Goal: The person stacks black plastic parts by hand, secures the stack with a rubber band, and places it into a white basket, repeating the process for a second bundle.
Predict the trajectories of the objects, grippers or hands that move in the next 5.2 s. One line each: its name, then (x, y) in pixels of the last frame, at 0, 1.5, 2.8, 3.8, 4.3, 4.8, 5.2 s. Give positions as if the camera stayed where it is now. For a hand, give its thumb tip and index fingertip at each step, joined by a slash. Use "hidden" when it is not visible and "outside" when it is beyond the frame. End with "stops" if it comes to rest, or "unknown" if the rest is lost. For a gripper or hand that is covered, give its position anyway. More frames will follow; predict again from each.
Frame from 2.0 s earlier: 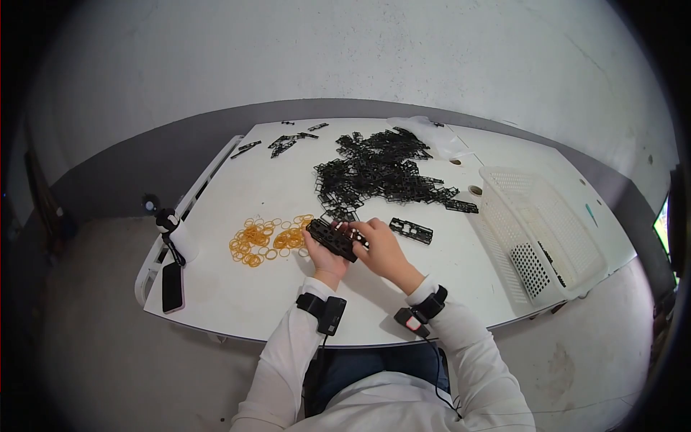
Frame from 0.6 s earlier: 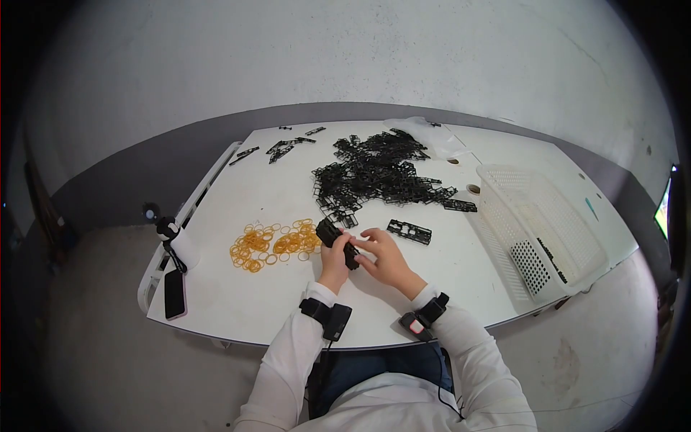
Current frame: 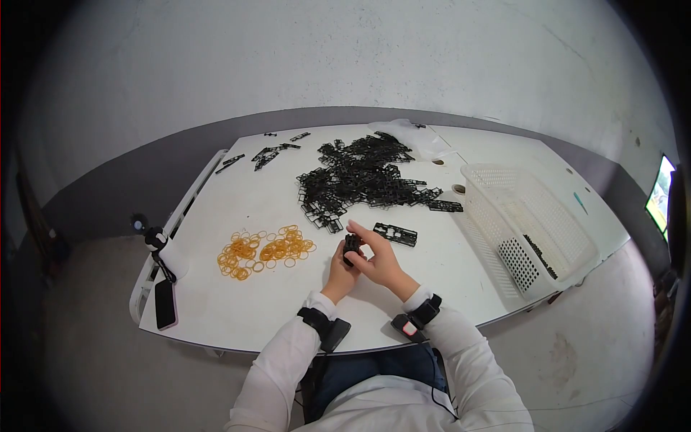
stack of black plastic parts: (351, 249) (334, 251) (328, 250) (334, 250) stops
flat black plastic frame: (395, 232) (387, 229) (364, 265) (353, 234) hidden hidden hidden
left hand: (363, 257)/(359, 243) (346, 246)/(341, 243) (339, 242)/(336, 241) (339, 239)/(343, 241) stops
right hand: (351, 254)/(352, 226) (399, 223)/(397, 219) (376, 252)/(365, 244) (361, 248)/(358, 232) (351, 260)/(347, 240) (350, 264)/(342, 244) (349, 271)/(342, 246)

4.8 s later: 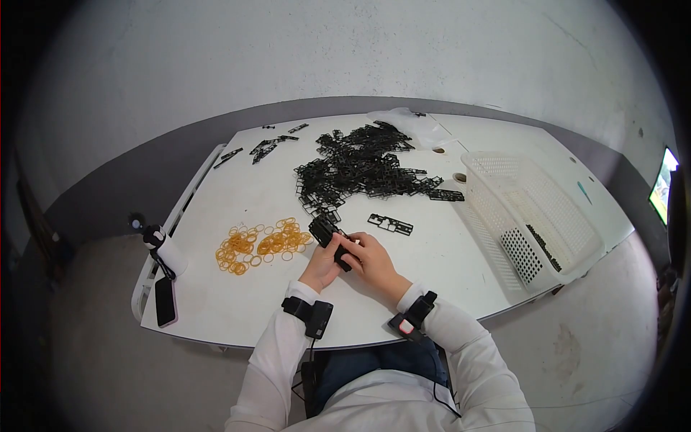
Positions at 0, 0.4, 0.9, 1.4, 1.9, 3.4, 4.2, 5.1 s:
stack of black plastic parts: (331, 243) (333, 242) (333, 243) (346, 249) (348, 245) (320, 241) (321, 243) (348, 242)
flat black plastic frame: (390, 224) (390, 224) (390, 224) (390, 224) (390, 224) (330, 236) hidden hidden
left hand: (333, 234)/(344, 235) (334, 233)/(342, 233) (348, 241)/(344, 237) (366, 255)/(356, 234) (364, 254)/(356, 235) (318, 228)/(333, 226) (324, 231)/(337, 228) (369, 256)/(356, 237)
right hand: (346, 257)/(338, 236) (346, 264)/(338, 239) (369, 239)/(367, 217) (343, 251)/(333, 231) (351, 244)/(345, 222) (332, 244)/(330, 230) (336, 249)/(326, 238) (366, 218)/(355, 193)

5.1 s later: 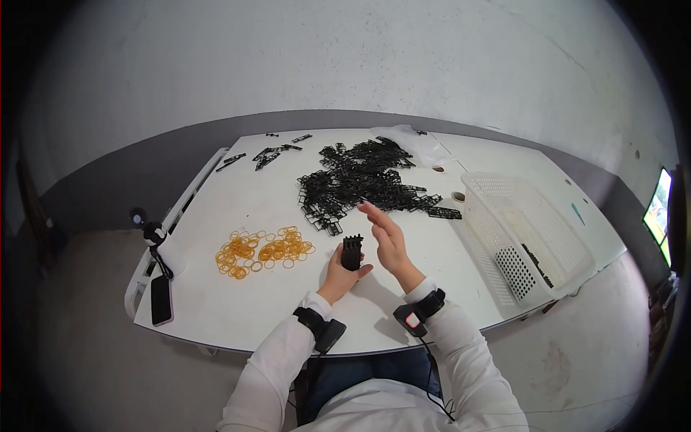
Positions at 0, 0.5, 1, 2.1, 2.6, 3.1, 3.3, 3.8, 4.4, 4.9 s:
stack of black plastic parts: (351, 253) (348, 266) (340, 255) (341, 256) (340, 257) (340, 264) (341, 261) (345, 253) (341, 254) (330, 253)
small cluster of black plastic parts: (435, 208) (435, 208) (435, 208) (435, 208) (435, 208) (435, 208) (435, 208) (432, 209) (410, 235) (383, 243)
left hand: (370, 268)/(359, 248) (365, 260)/(350, 241) (356, 255)/(349, 245) (354, 262)/(350, 249) (355, 266)/(350, 248) (357, 262)/(349, 245) (360, 264)/(350, 245) (358, 268)/(350, 248) (357, 266)/(349, 248) (343, 254)/(337, 243)
right hand: (371, 230)/(363, 206) (342, 257)/(335, 242) (370, 247)/(366, 235) (347, 282)/(347, 254) (362, 258)/(360, 237) (340, 260)/(331, 245) (344, 257)/(332, 238) (415, 216)/(423, 205) (415, 226)/(418, 216) (389, 244)/(392, 233)

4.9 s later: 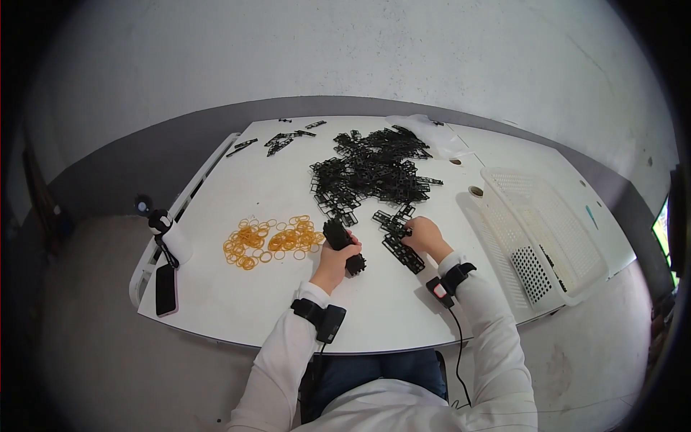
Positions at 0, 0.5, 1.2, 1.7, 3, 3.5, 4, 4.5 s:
stack of black plastic parts: (343, 246) (338, 244) (344, 244) (343, 245) (342, 245) (356, 239) (355, 239) (353, 250)
flat black plastic frame: (404, 254) (404, 254) (404, 254) (404, 254) (404, 254) (404, 254) (396, 243) (367, 234)
left hand: (358, 248)/(351, 236) (346, 240)/(343, 232) (348, 238)/(359, 229) (347, 240)/(355, 231) (354, 238)/(347, 231) (372, 252)/(360, 235) (370, 252)/(358, 234) (363, 246)/(363, 237)
right hand: (404, 238)/(408, 227) (406, 223)/(406, 209) (361, 254)/(355, 235) (358, 259)/(352, 240) (364, 259)/(360, 254) (413, 231)/(416, 222) (401, 251)/(409, 237) (371, 246)/(369, 232)

